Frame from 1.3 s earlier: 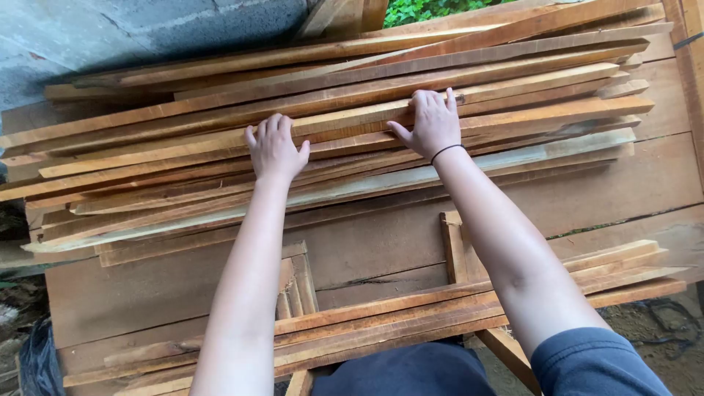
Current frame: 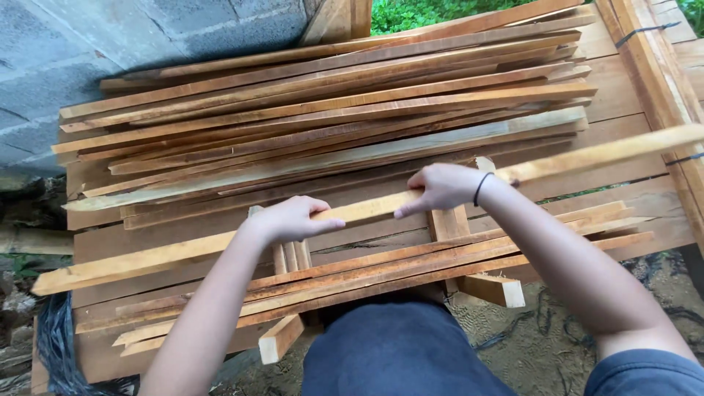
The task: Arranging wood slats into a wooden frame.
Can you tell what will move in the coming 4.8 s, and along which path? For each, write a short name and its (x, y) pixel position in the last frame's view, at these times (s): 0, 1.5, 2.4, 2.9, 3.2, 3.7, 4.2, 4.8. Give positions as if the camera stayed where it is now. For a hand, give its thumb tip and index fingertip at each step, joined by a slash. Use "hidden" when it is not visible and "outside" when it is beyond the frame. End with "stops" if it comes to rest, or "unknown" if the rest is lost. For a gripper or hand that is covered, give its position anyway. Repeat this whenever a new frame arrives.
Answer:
light yellow wood slat: (368, 209) (361, 242) (371, 260) (375, 268) (370, 273) (373, 276) (376, 290) (380, 301)
left hand: (339, 225)/(324, 230) (344, 255)/(330, 242) (343, 252)/(333, 253) (342, 256)/(333, 252) (338, 259)/(333, 261) (340, 263)/(338, 263) (344, 270)/(341, 277) (346, 282)/(341, 289)
right hand: (397, 217)/(420, 207) (384, 243)/(395, 223) (388, 253)/(401, 235) (393, 249)/(403, 240) (393, 250)/(403, 242) (394, 251)/(406, 246) (397, 260)/(406, 260) (404, 265)/(414, 269)

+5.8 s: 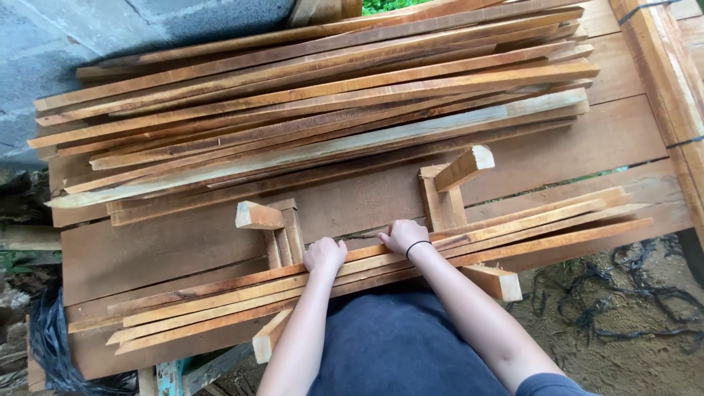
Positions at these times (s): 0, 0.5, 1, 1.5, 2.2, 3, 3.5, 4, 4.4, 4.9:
long tan slat with pinkish tip: (313, 105) (313, 105) (341, 93) (351, 86) (380, 173) (363, 196) (360, 199) (362, 205) (362, 210) (364, 217)
reddish slat with dark knot: (366, 252) (369, 235) stops
left hand: (341, 244)/(335, 253) (332, 147)/(331, 147) (299, 101)/(280, 89) (304, 115)/(288, 105) (327, 205)/(320, 192) (334, 212)/(335, 204) (352, 214)/(337, 203) (347, 213)/(335, 203) (348, 221)/(335, 208) (344, 215)/(338, 221)
right hand: (382, 236)/(392, 240) (386, 129)/(397, 111) (389, 85)/(404, 67) (389, 99)/(410, 88) (411, 182)/(419, 162) (398, 201)/(394, 192) (392, 203)/(392, 191) (384, 206)/(389, 192) (384, 212)/(391, 197) (387, 219)/(395, 207)

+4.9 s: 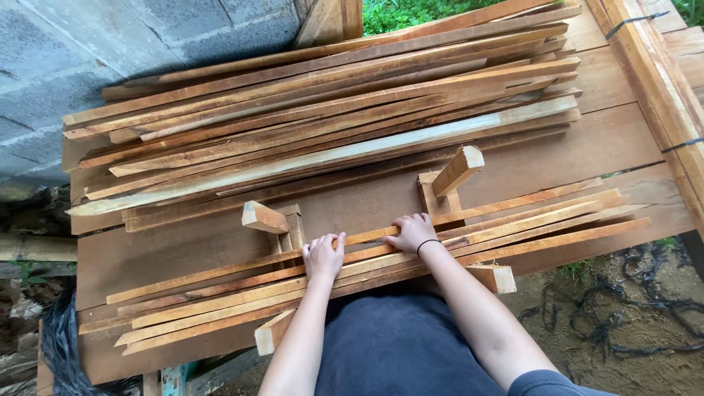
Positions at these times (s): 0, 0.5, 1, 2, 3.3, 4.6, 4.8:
long tan slat with pinkish tip: (363, 236) (364, 241) (364, 244) (365, 253) stops
left hand: (344, 236)/(338, 241) (342, 238)/(336, 240) (341, 239)/(335, 247) (338, 255)/(340, 257) (349, 297)/(345, 252) (343, 293)/(344, 251) (340, 293)/(345, 253)
right hand: (387, 239)/(394, 227) (384, 229)/(394, 230) (385, 228)/(398, 231) (393, 239)/(398, 241) (389, 292)/(389, 243) (402, 285)/(385, 243) (404, 281)/(384, 241)

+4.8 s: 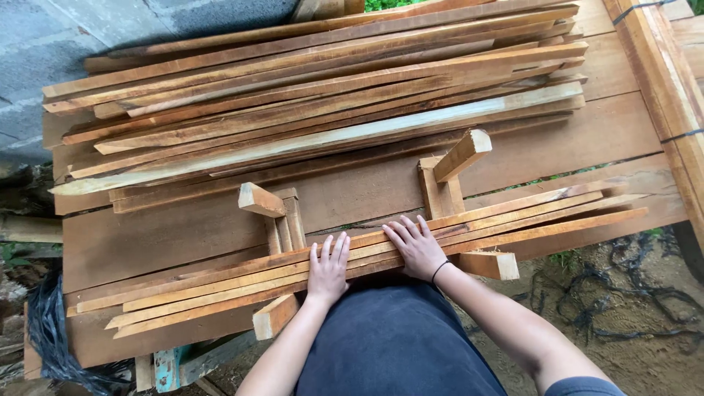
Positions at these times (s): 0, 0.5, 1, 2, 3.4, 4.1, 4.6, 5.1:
light yellow wood slat: (366, 251) (360, 211) stops
long tan slat with pinkish tip: (363, 241) (355, 202) stops
orange pointed wood slat: (377, 266) (369, 227) (366, 226) (370, 228) (378, 275) (372, 267) stops
pale sharp-tipped wood slat: (372, 259) (364, 219) stops
left hand: (341, 279)/(346, 238) (332, 239)/(341, 201) (332, 244)/(330, 203) (337, 253)/(340, 235) (352, 289)/(337, 284) (347, 258)/(342, 266) (348, 268)/(340, 271) (340, 281)/(337, 278)
right hand: (406, 267)/(386, 226) (397, 230)/(383, 191) (394, 236)/(385, 194) (398, 232)/(395, 222) (408, 276)/(405, 261) (388, 263)/(392, 259) (385, 263)/(402, 254) (403, 270)/(404, 260)

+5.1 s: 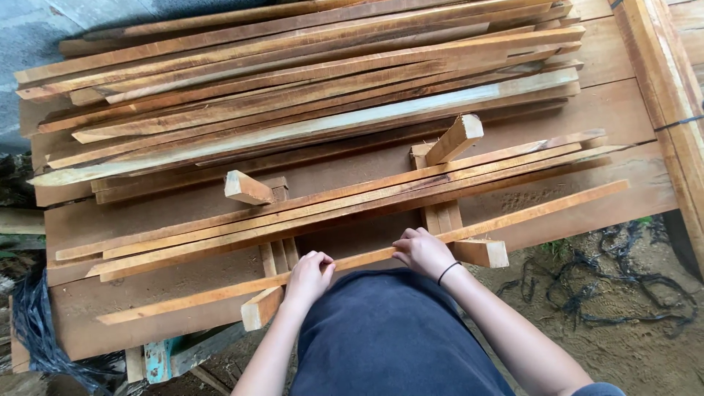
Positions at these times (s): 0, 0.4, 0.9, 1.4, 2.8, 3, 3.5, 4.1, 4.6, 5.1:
golden brown wood slat: (356, 217) (356, 217) (356, 217) (356, 217) (361, 219) (363, 227) (366, 239) (364, 243) stops
left hand: (332, 269)/(329, 266) (330, 248)/(326, 264) (334, 253)/(328, 261) (331, 257)/(328, 266) (322, 247)/(317, 229) (333, 245)/(316, 229) (339, 252)/(325, 240) (330, 239)/(322, 253) (333, 254)/(323, 252) (334, 247)/(327, 249)
right hand: (395, 258)/(396, 248) (389, 254)/(391, 245) (385, 247)/(398, 242) (385, 261)/(399, 244) (387, 235)/(395, 210) (386, 236)/(395, 209) (386, 240)/(393, 224) (377, 229)/(393, 235) (386, 245)/(392, 232) (382, 231)/(392, 231)

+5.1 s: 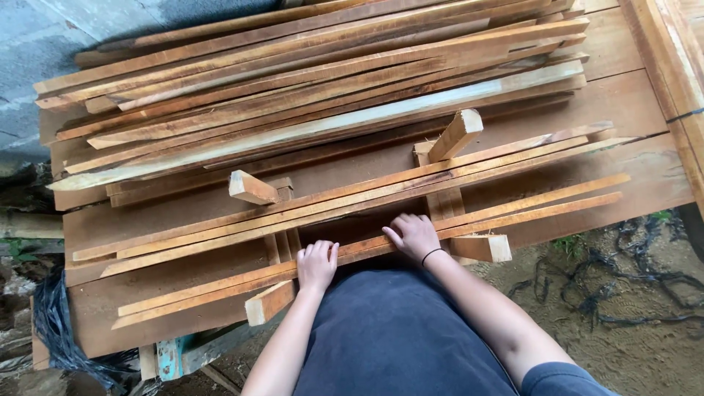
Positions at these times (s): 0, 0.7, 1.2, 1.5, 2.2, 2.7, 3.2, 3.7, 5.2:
pale sharp-tipped wood slat: (361, 206) (358, 210) (369, 233) (366, 230) (365, 238) (364, 239) (361, 241) (361, 240) (365, 235)
left hand: (338, 245)/(332, 248) (326, 234)/(323, 215) (343, 242)/(336, 237) (341, 239)/(329, 235) (332, 238)/(328, 245) (334, 235)/(326, 248) (332, 240)/(324, 247) (334, 239)/(325, 250) (348, 268)/(334, 238)
right hand: (386, 230)/(396, 229) (386, 208)/(383, 198) (388, 227)/(395, 223) (380, 226)/(393, 218) (383, 229)/(394, 226) (385, 225)/(399, 227) (383, 228)/(395, 228) (381, 233)/(398, 230) (391, 256)/(388, 224)

